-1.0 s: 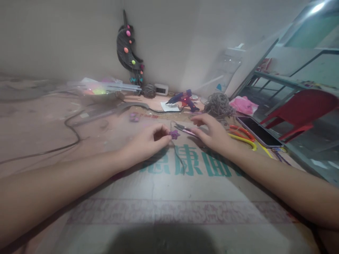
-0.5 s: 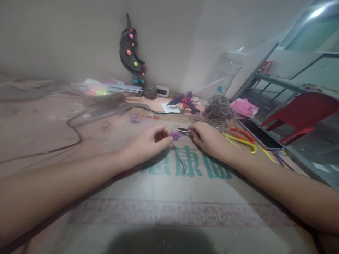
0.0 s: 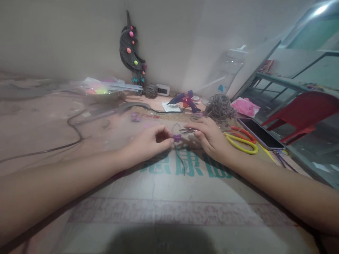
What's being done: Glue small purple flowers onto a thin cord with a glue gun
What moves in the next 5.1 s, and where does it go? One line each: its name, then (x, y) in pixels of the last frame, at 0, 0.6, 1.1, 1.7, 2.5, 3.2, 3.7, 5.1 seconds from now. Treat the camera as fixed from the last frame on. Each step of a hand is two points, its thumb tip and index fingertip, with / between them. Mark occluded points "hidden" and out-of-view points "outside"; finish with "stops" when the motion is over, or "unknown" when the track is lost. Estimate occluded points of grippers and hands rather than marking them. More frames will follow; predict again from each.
small metal thread snips: (190, 131) (188, 133) (187, 136) (189, 133) (186, 136) (191, 130) (189, 132) (196, 129)
left hand: (174, 141)/(171, 142) (175, 140)/(173, 143) (175, 141)/(173, 145) (173, 139)/(171, 143) (172, 142)/(171, 143) (171, 135)/(168, 138) (171, 134)/(169, 137) (175, 136)/(171, 140)
right hand: (195, 131)/(185, 128) (192, 133)/(183, 128) (191, 137)/(181, 132) (193, 134)/(183, 128) (190, 136)/(181, 133) (193, 132)/(185, 125) (192, 134)/(183, 127) (195, 131)/(190, 128)

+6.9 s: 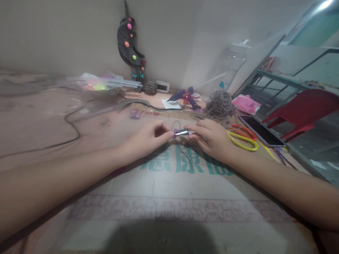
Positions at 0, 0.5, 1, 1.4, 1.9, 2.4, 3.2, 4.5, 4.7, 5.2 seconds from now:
small metal thread snips: (186, 133) (186, 132) (192, 128) (189, 131) (188, 132) (191, 128) stops

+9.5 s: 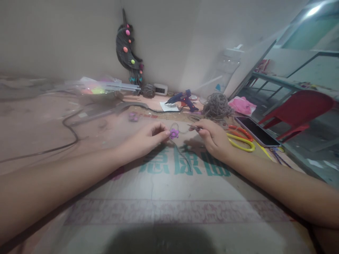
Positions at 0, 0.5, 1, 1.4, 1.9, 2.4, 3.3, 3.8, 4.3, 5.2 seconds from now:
small purple flower on thin cord: (174, 133) (174, 133) (174, 133) (174, 134) (170, 128) (171, 130) (179, 152) (178, 145) (168, 128) (167, 127)
small metal thread snips: (197, 127) (198, 126) (199, 127) (197, 124) (211, 138) (211, 138) (211, 138) (211, 138) (211, 138) hidden
left hand: (173, 132)/(167, 138) (172, 132)/(166, 138) (172, 132)/(167, 137) (172, 132)/(167, 137) (167, 127)/(162, 134) (169, 129)/(164, 135) (175, 149)/(172, 152) (175, 143)/(171, 147) (166, 126)/(161, 132) (166, 126)/(161, 132)
right hand: (199, 130)/(190, 130) (200, 130)/(190, 128) (193, 129)/(191, 132) (196, 127)/(188, 127) (205, 134)/(207, 129) (186, 154)/(184, 158) (184, 161)/(188, 162) (200, 121)/(203, 129) (202, 116)/(206, 122) (184, 136)/(182, 131)

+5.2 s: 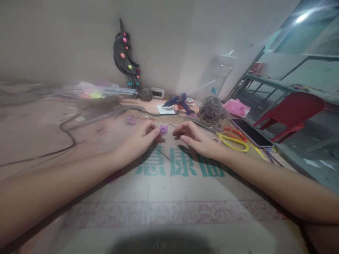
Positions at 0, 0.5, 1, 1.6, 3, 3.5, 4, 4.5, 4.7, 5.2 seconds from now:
small metal thread snips: hidden hidden (197, 132) (203, 128) stops
right hand: (180, 138)/(178, 133) (193, 142)/(203, 154) (199, 136)/(204, 142) (208, 133)/(221, 142) (190, 140)/(181, 151) (175, 158)/(175, 151) (170, 153)/(174, 149) (176, 146)/(174, 146) (173, 148)/(175, 148) (181, 136)/(178, 141)

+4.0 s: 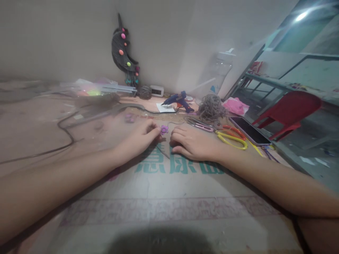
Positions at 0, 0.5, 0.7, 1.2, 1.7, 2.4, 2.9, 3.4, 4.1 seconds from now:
right hand: (170, 151)/(173, 147) (176, 144)/(174, 144) (173, 146)/(174, 146) (180, 134)/(177, 139) (175, 140)/(175, 145) (183, 136)/(176, 138) (180, 139)/(175, 141) (176, 140)/(169, 140) (177, 138)/(175, 141)

